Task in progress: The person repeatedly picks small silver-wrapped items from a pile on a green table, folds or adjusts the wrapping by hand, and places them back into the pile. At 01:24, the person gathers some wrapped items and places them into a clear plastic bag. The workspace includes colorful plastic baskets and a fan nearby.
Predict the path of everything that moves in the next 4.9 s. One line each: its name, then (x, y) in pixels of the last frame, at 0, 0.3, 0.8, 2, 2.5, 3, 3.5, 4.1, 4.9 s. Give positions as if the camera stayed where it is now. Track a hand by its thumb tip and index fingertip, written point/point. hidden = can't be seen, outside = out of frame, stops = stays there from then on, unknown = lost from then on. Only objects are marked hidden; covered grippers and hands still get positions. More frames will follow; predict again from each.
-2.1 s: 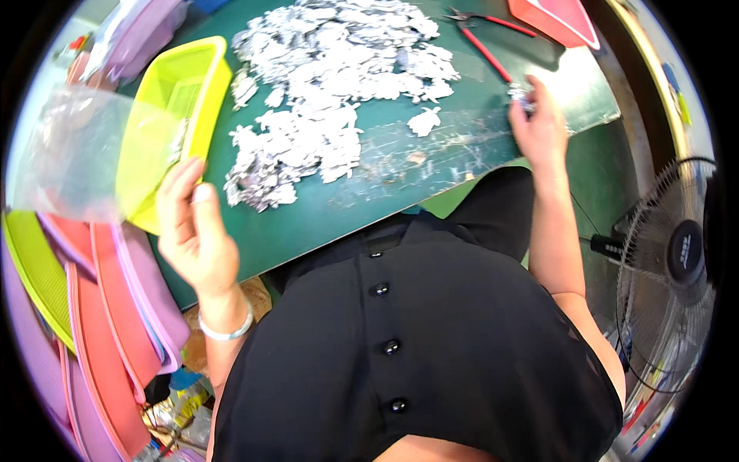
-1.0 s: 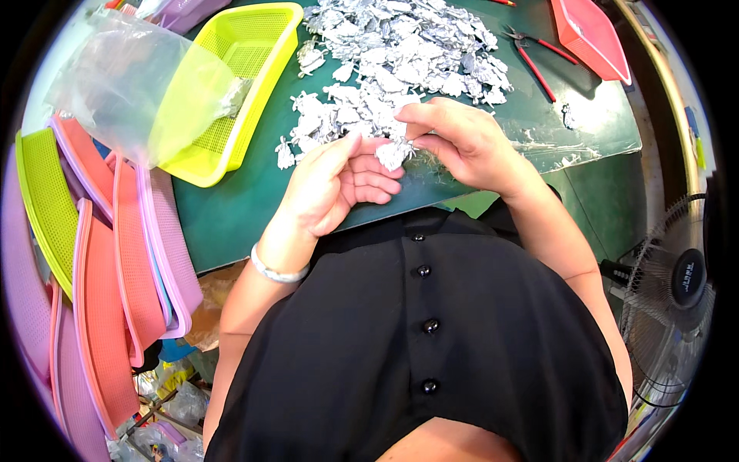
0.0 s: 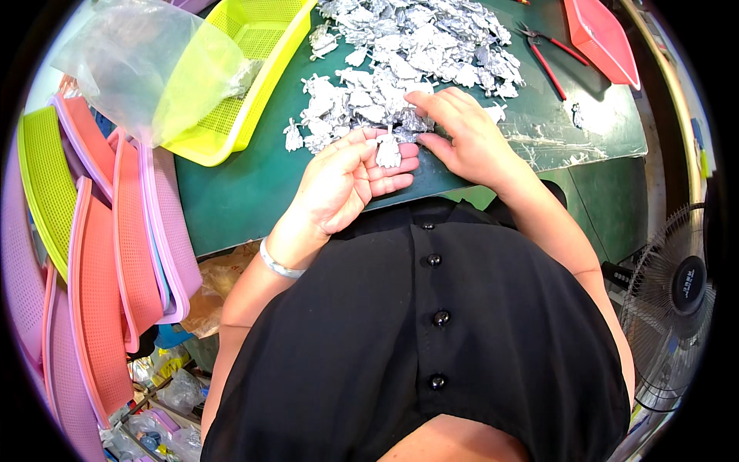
small silver piece: (578, 114) (578, 114) (578, 114) (578, 114) (578, 114) (578, 114) (580, 120) (483, 149) (484, 150)
small silver piece: (388, 150) (388, 154) (390, 158) (390, 159) (390, 158) (394, 158) (447, 141) (451, 146) (453, 147)
left hand: (369, 141)/(388, 133) (369, 143)/(387, 136) (373, 147)/(388, 140) (376, 145)/(387, 141) (376, 147)/(387, 140) (383, 148)/(400, 135) (430, 121)/(451, 120) (440, 127)/(455, 126) (442, 128)/(458, 128)
right hand: (428, 138)/(413, 99) (429, 136)/(414, 95) (430, 136)/(413, 93) (430, 137)/(415, 95) (430, 137)/(416, 95) (560, 114)/(571, 90) (574, 115)/(577, 98) (487, 132)/(482, 121) (486, 134)/(481, 123)

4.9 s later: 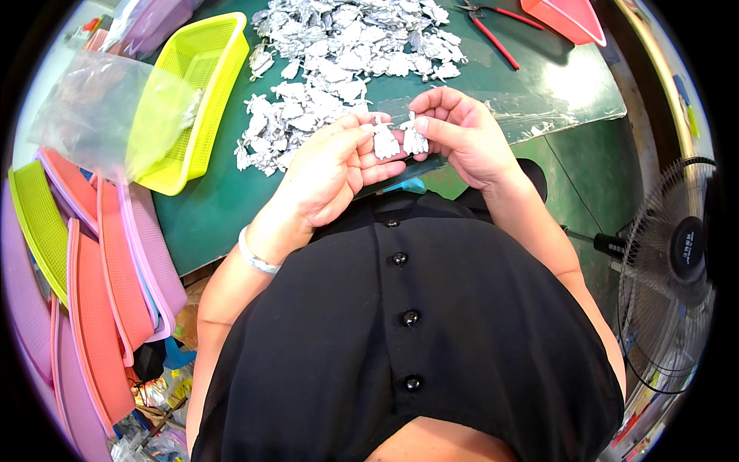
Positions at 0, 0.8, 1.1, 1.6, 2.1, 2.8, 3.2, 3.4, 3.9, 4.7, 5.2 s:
small silver piece: (415, 137) (488, 77) (537, 79) stops
small silver piece: (385, 141) (380, 140) (378, 139) (335, 175) (321, 184) (330, 183) (329, 184) (329, 183) (337, 178) (341, 175) (343, 175)
small silver piece: hidden hidden hidden hidden (364, 124) (351, 155) (348, 155) (344, 154) (353, 149) (357, 118) (359, 118)
left hand: (368, 124)/(389, 120) (363, 130)/(382, 120) (370, 140)/(382, 117) (344, 158)/(346, 155) (330, 148)/(346, 150) (332, 148)/(353, 141) (329, 149)/(347, 141) (329, 149)/(345, 141) (340, 136)/(354, 134) (356, 137)/(364, 140) (360, 136)/(369, 142)
right hand: (419, 121)/(415, 110) (496, 67)/(493, 55) (542, 70)/(543, 63) (447, 93)/(445, 76) (390, 122)/(372, 102) (372, 130)/(352, 101) (378, 127)/(357, 109) (376, 128)/(357, 110) (361, 132)/(349, 111) (366, 102)/(356, 86) (367, 102)/(358, 89)

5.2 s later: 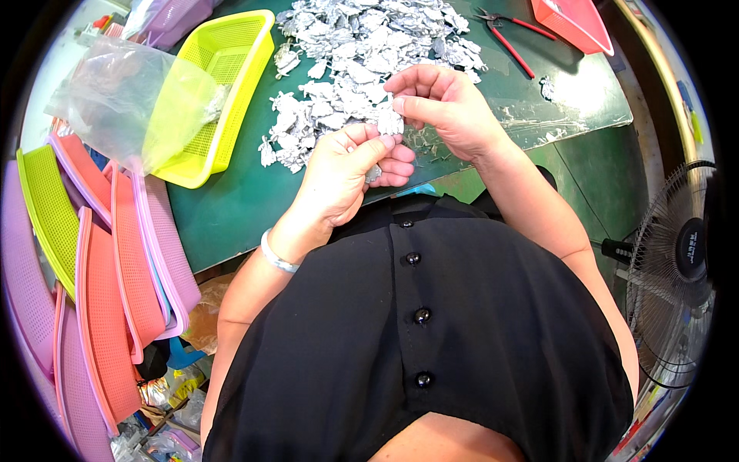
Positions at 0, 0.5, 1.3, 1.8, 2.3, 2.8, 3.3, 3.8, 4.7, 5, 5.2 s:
small silver piece: (373, 173) (374, 173) (380, 161) (389, 149) (388, 149) (385, 150) (384, 150) (385, 162) (356, 185) stops
small silver piece: (389, 119) (390, 119) (409, 113) (414, 116) (410, 130) (406, 139) (405, 141) (396, 158) (359, 183) stops
left hand: (391, 136)/(399, 142) (392, 136)/(400, 142) (385, 145)/(398, 130) (372, 120)/(398, 127) (372, 128)/(395, 124) (373, 129)/(395, 124) (372, 129)/(394, 124) (390, 133)/(401, 130) (371, 155)/(380, 153) stops
right hand: (398, 104)/(388, 91) (398, 106)/(388, 93) (417, 99)/(407, 85) (423, 101)/(413, 88) (416, 112)/(405, 99) (411, 123)/(400, 110) (410, 124)/(400, 112) (404, 135)/(393, 123) (409, 116)/(382, 89) (414, 108)/(386, 82) (412, 111)/(388, 83)

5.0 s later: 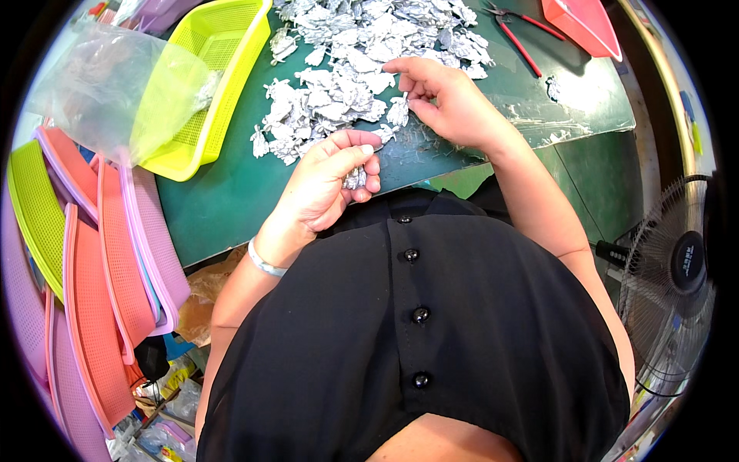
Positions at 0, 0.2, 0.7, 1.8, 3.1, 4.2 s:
small silver piece: (397, 111) (397, 115) (391, 132) (386, 144) (377, 158) (364, 135)
left hand: (370, 147)/(379, 144) (370, 146)/(379, 142) (370, 145)/(380, 142) (375, 145)/(378, 150) (368, 149)/(373, 153) (347, 130)/(355, 131)
right hand: (417, 100)/(389, 72) (415, 103)/(391, 73) (406, 120)/(378, 85) (399, 131)/(371, 98) (392, 122)/(365, 89) (377, 146)/(354, 100)

